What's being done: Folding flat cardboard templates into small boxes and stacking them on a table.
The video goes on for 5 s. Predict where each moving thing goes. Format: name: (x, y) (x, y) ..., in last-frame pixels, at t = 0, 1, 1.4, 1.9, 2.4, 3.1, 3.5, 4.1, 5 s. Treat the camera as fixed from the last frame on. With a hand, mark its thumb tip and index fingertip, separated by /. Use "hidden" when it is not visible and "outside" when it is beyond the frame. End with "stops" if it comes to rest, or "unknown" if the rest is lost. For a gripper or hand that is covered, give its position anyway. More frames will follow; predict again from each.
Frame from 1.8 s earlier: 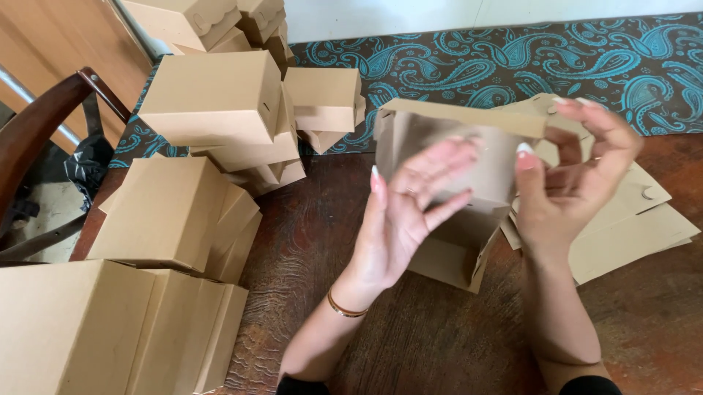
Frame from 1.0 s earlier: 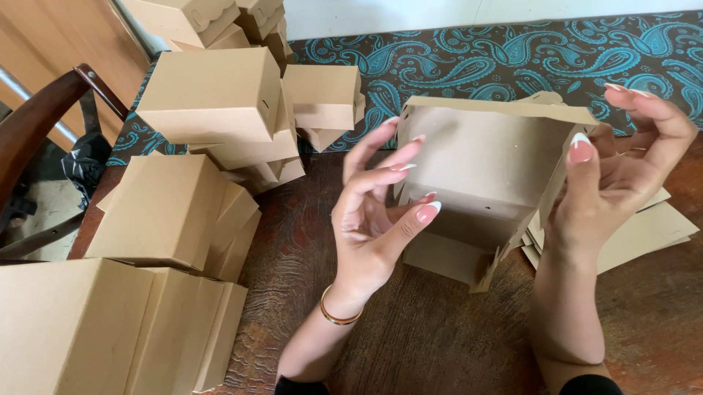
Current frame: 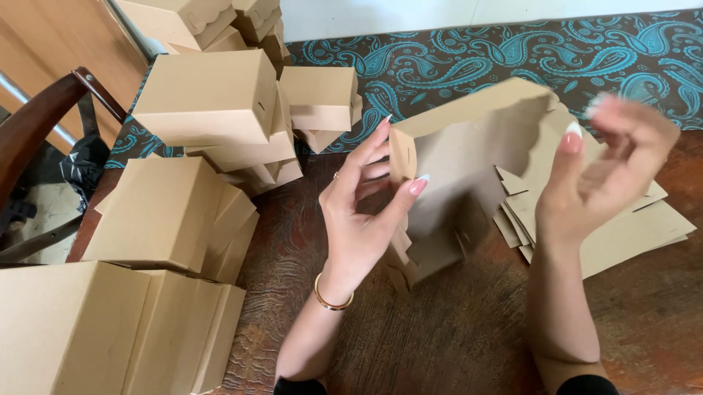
brown cardboard box with scalloped lid: (456, 181) (473, 156) (456, 159) (447, 159) (447, 162) (429, 162) (404, 135) (428, 142) (424, 153)
left hand: (419, 182)/(382, 127) (438, 192)/(441, 177) (433, 185)/(434, 163) (442, 191)/(441, 173) (443, 191)/(411, 159) (403, 168)/(385, 135) (310, 144)/(294, 158) (308, 136)/(321, 116) (397, 165)/(375, 119)
right hand: (581, 133)/(604, 115) (510, 158)/(503, 175) (469, 171)/(465, 179) (478, 176)/(468, 158) (462, 191)/(470, 162) (516, 175)/(501, 148) (501, 213)/(509, 111) (536, 150)/(517, 129) (516, 191)/(493, 127)

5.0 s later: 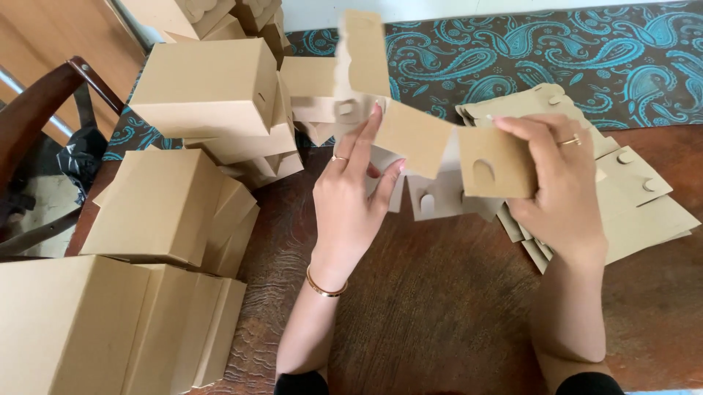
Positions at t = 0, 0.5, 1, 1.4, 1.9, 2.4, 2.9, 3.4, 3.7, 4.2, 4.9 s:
brown cardboard box with scalloped lid: (428, 148) (428, 161) (405, 150) (388, 140) (384, 142) (392, 141) (393, 132) (390, 133) (385, 134) (377, 141) (425, 131)
left hand: (401, 160)/(378, 112) (382, 155)/(377, 124) (379, 143)/(385, 140) (431, 181)/(423, 130) (435, 185)/(420, 132) (424, 169)/(430, 136) (412, 161)/(433, 136) (423, 168)/(437, 139) (417, 171)/(435, 141) (427, 184)/(432, 148) (371, 155)/(356, 102)
right hand: (522, 187)/(500, 121) (508, 177)/(480, 138) (475, 157)/(487, 164) (462, 165)/(463, 154) (475, 160)/(461, 170) (463, 165)/(461, 161) (457, 161)/(459, 161) (448, 160)/(457, 158) (442, 153)/(459, 136) (437, 153)/(431, 127) (492, 136)/(484, 112)

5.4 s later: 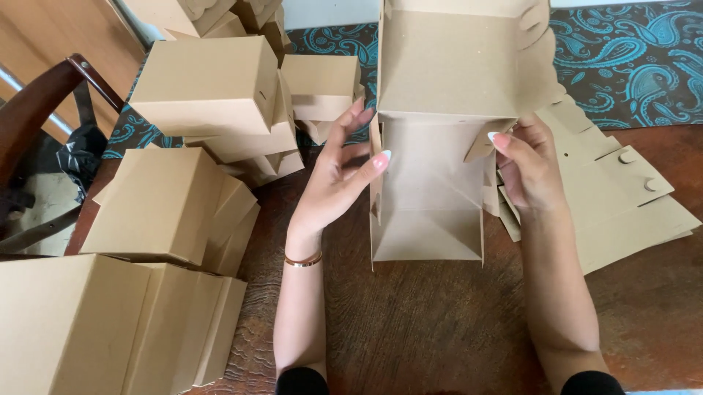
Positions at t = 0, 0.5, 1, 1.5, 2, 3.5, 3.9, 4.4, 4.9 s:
brown cardboard box with scalloped lid: (439, 129) (420, 123) (453, 144) (473, 154) (479, 148) (452, 138) (458, 132) (467, 148) (470, 149)
left hand: (383, 158)/(361, 103) (393, 162)/(362, 109) (426, 197)/(425, 125) (421, 229)/(421, 200) (422, 217)/(421, 194) (429, 156)/(424, 138) (442, 161)/(439, 137) (449, 169)/(453, 138) (454, 180)/(455, 128)
right hand: (494, 136)/(496, 122) (496, 110)/(515, 89) (448, 149)/(453, 169) (502, 129)/(494, 162) (506, 123)/(513, 156) (438, 166)/(435, 154) (453, 153)/(446, 158) (452, 167)/(456, 135) (476, 163)/(478, 136)

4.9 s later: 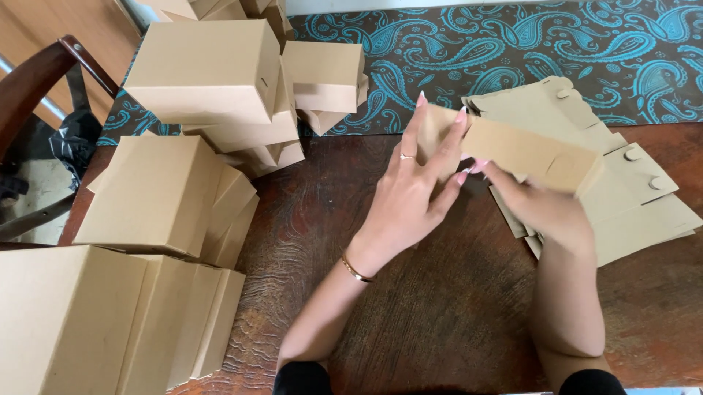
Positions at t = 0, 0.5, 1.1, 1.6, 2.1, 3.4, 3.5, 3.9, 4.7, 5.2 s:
brown cardboard box with scalloped lid: (478, 143) (458, 177) (444, 131) (415, 96) (418, 96) (417, 82) (419, 83) (417, 80) (441, 80) (430, 67)
left hand: (461, 175)/(464, 121) (452, 176)/(429, 110) (408, 139)/(369, 83) (346, 119)/(323, 78) (336, 126)/(329, 85) (367, 158)/(389, 88) (367, 156)/(393, 98) (378, 169)/(371, 125) (360, 176)/(316, 107) (356, 125)/(340, 86)
right hand: (484, 158)/(486, 130) (469, 140)/(469, 118) (507, 114)/(525, 79) (482, 183)/(489, 104) (482, 179)/(508, 78) (525, 129)/(489, 80) (525, 128)/(492, 80) (503, 156)/(501, 85) (522, 130)/(523, 103) (496, 137)/(512, 85)

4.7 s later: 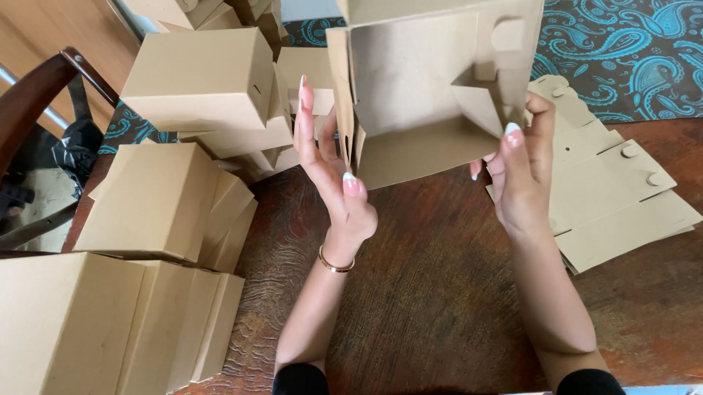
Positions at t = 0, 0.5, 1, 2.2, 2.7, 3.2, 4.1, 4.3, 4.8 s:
brown cardboard box with scalloped lid: (428, 82) (418, 69) (433, 66) (373, 118) (366, 121) (362, 118) (367, 121) (365, 119) (369, 126)
left hand: (349, 178)/(304, 112) (347, 128)/(330, 90) (430, 149)/(412, 108) (418, 150)/(413, 149) (364, 184)/(362, 179) (352, 198)/(350, 191) (347, 208)/(345, 196) (347, 207)/(345, 195) (409, 159)/(410, 137)
right hand: (512, 129)/(513, 103) (486, 136)/(501, 85) (500, 136)/(540, 94) (458, 139)/(466, 146) (444, 146)/(448, 155) (443, 149)/(445, 150) (433, 150)/(442, 143) (449, 143)/(451, 140) (439, 149)/(470, 100)

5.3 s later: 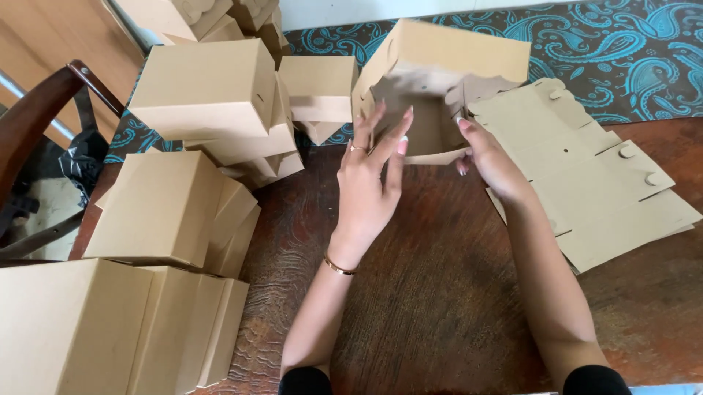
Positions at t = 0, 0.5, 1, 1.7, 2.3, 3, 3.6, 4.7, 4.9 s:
brown cardboard box with scalloped lid: (434, 93) (429, 101) (466, 118) (451, 136) (458, 159) (451, 141) (432, 78) (474, 82) (474, 74)
left hand: (399, 145)/(412, 117) (400, 144)/(344, 88) (397, 157)/(385, 105) (414, 173)/(407, 107) (437, 176)/(410, 124) (421, 165)/(397, 131) (391, 131)/(391, 147) (400, 140)/(426, 141) (407, 144)/(428, 143)
right hand: (467, 122)/(454, 121) (480, 124)/(470, 120) (552, 92)/(547, 129) (450, 142)/(460, 94) (472, 127)/(462, 128) (457, 125)/(453, 103) (424, 158)/(431, 122) (441, 154)/(438, 138) (441, 155)/(442, 135)

